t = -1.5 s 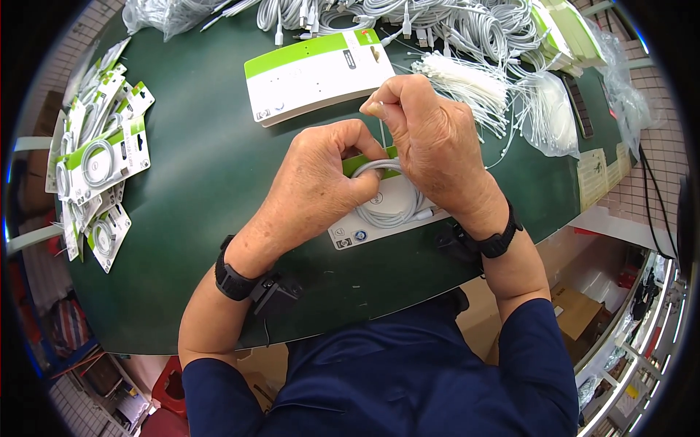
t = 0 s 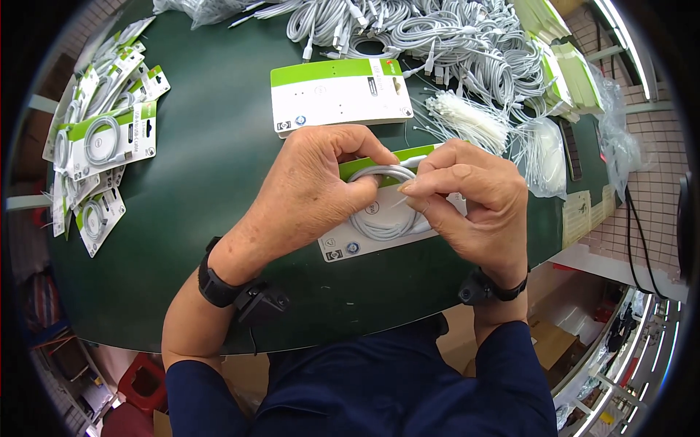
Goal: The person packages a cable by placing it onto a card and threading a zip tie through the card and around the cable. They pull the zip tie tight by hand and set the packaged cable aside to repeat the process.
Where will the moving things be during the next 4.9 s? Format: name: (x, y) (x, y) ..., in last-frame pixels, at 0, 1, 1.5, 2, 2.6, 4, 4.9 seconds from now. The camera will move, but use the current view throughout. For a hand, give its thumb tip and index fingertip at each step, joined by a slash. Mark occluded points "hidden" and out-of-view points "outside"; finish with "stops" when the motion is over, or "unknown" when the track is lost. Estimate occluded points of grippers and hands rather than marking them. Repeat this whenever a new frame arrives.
green and white packaging card: (388, 203) (388, 199) (384, 201) (391, 215) (475, 276) (463, 248) (412, 209)
coiled white cable: (385, 202) (382, 200) (378, 200) (367, 209) (468, 270) (455, 243) (411, 216)
white zip tie: (402, 188) (401, 182) (386, 176) hidden hidden hidden hidden
left hand: (372, 178)/(388, 162) (362, 177)/(380, 163) (363, 180)/(379, 164) (334, 184)/(354, 161) (497, 255)/(500, 227) (469, 216)/(492, 223) (369, 201)/(408, 189)
right hand: (413, 200)/(407, 190) (407, 186)/(423, 193) (397, 196)/(398, 198) (463, 144)/(478, 126) (483, 305)/(493, 291) (509, 239)/(516, 241) (409, 157)/(411, 151)

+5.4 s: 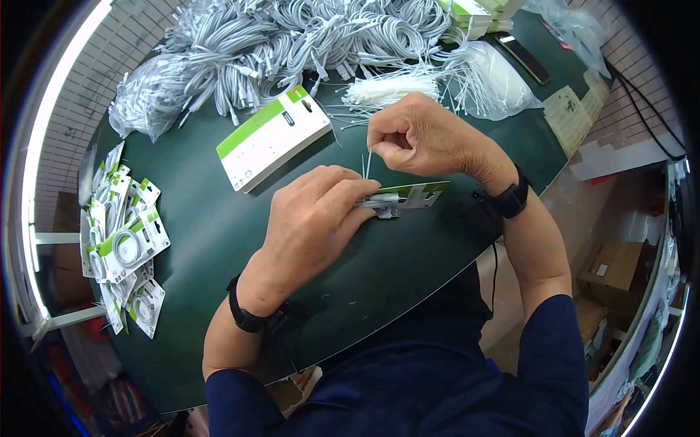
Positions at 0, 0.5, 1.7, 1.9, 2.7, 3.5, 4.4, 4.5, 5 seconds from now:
green and white packaging card: (394, 198) (348, 176) (314, 172) (313, 170) (323, 158) (293, 158) (266, 149) (257, 153) (310, 154)
coiled white cable: (380, 204) (334, 187) (313, 178) (315, 173) (329, 161) (290, 158) (266, 151) (255, 154) (318, 164)
white zip tie: (367, 165) (318, 146) hidden hidden hidden hidden hidden hidden hidden
left hand: (363, 210)/(372, 185) (319, 187)/(323, 160) (303, 170)/(294, 166) (296, 175)/(294, 161) (314, 195)/(320, 186) (289, 183)/(292, 176) (231, 141)/(225, 136) (222, 143)/(217, 135) (307, 162)/(296, 135)
right hand: (390, 148)/(389, 147) (362, 127)/(357, 115) (319, 171)/(294, 145) (324, 168)/(297, 144) (336, 149)/(319, 121) (302, 151)/(309, 129) (283, 163)/(296, 130) (272, 172)/(280, 135) (325, 157)/(325, 126)

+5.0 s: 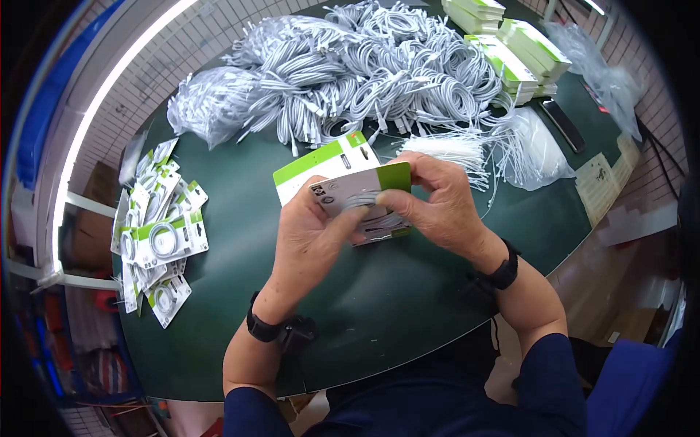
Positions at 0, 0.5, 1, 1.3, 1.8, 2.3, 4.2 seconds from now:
green and white packaging card: (366, 201) (380, 200) (367, 178) (369, 179) (375, 182) (350, 190) hidden
coiled white cable: (372, 211) (384, 210) (369, 190) (367, 190) (376, 192) (361, 198) hidden
left hand: (363, 207)/(356, 181) (378, 204)/(369, 188) (369, 197)/(352, 191) (371, 196)/(350, 195) (373, 198)/(356, 195) (354, 198)/(346, 182) (351, 174)/(339, 193)
right hand: (379, 206)/(383, 178) (388, 201)/(392, 167) (388, 202)/(389, 175) (392, 201)/(384, 176) (370, 234)/(352, 210) (427, 143)/(426, 137) (408, 143)/(412, 144)

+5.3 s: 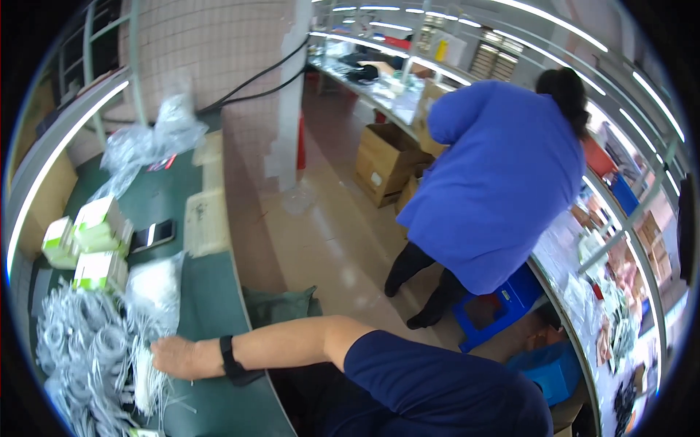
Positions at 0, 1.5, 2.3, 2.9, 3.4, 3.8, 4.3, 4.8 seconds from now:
white zip tie: hidden (155, 435) outside outside outside outside stops
right hand: (169, 363)/(172, 362) (138, 425)/(136, 426) (145, 433)/(142, 436) outside outside outside outside outside

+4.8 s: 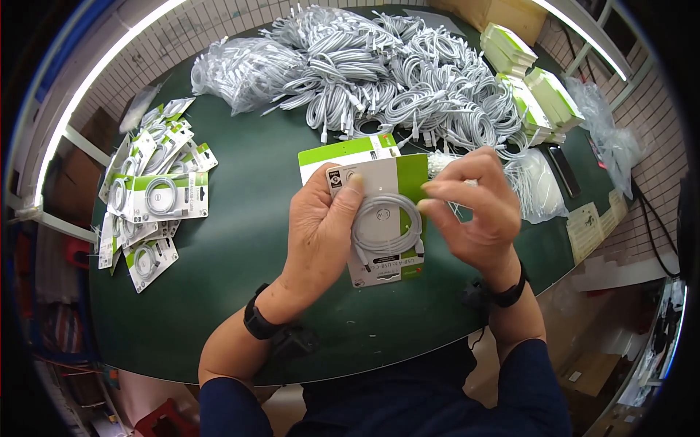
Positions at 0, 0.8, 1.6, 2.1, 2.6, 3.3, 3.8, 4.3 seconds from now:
green and white packaging card: (382, 221) (383, 212) (384, 203) (386, 206) (388, 211) (392, 224) (393, 221) (403, 212)
coiled white cable: (386, 224) (385, 214) (392, 207) (392, 210) (391, 214) (397, 225) (396, 224) (405, 218)
white zip tie: (413, 212) (399, 202) (415, 242) (427, 235) (428, 223) (410, 184) (405, 217) (406, 219)
left hand: (358, 176)/(370, 172) (385, 203)/(383, 172) (376, 199)/(372, 166) (377, 199)/(373, 167) (381, 202)/(379, 173) (391, 211)/(390, 183) (389, 210)/(388, 180) unknown
right hand: (430, 194)/(436, 179) (405, 206)/(401, 197) (395, 232)/(412, 231) (398, 236)/(421, 229) (410, 219)/(428, 216) (414, 197)/(409, 184) (418, 216)/(412, 212) (415, 212)/(410, 209)

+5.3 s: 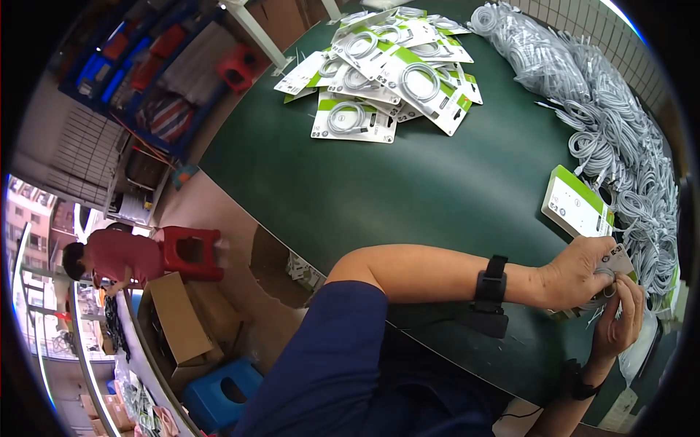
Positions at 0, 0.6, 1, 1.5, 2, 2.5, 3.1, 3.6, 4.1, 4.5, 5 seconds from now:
green and white packaging card: (607, 279) (615, 298) (607, 308) (588, 297) (588, 292) (589, 257) (600, 261) (596, 261) (594, 264) (592, 257) (588, 283)
coiled white cable: (600, 287) (604, 307) (597, 312) (585, 300) (585, 302) (589, 260) (601, 260) (600, 259) (600, 260) (594, 258) (592, 280)
white zip tie: (608, 292) (606, 277) (604, 267) (601, 256) (609, 257) (602, 238) (615, 240) (612, 241) (614, 240) (607, 236) hidden
left hand: (604, 277)/(607, 258) (607, 298)/(615, 279) (599, 310)/(618, 290) (592, 296)/(601, 279) (602, 287)/(604, 265) (610, 235)/(606, 216) (576, 285)/(596, 280) (578, 283)/(593, 280) (599, 259)/(609, 232) (593, 251)/(594, 239) (588, 274)/(591, 260)
right hand: (618, 288)/(621, 281) (648, 290)/(645, 284) (617, 290)/(618, 295) (606, 256)/(607, 263) (615, 256)/(616, 259) (602, 264)/(597, 244) (617, 266)/(608, 252) (608, 263)/(605, 254) (610, 263)/(609, 254) (603, 261)/(604, 253) (610, 276)/(605, 269)

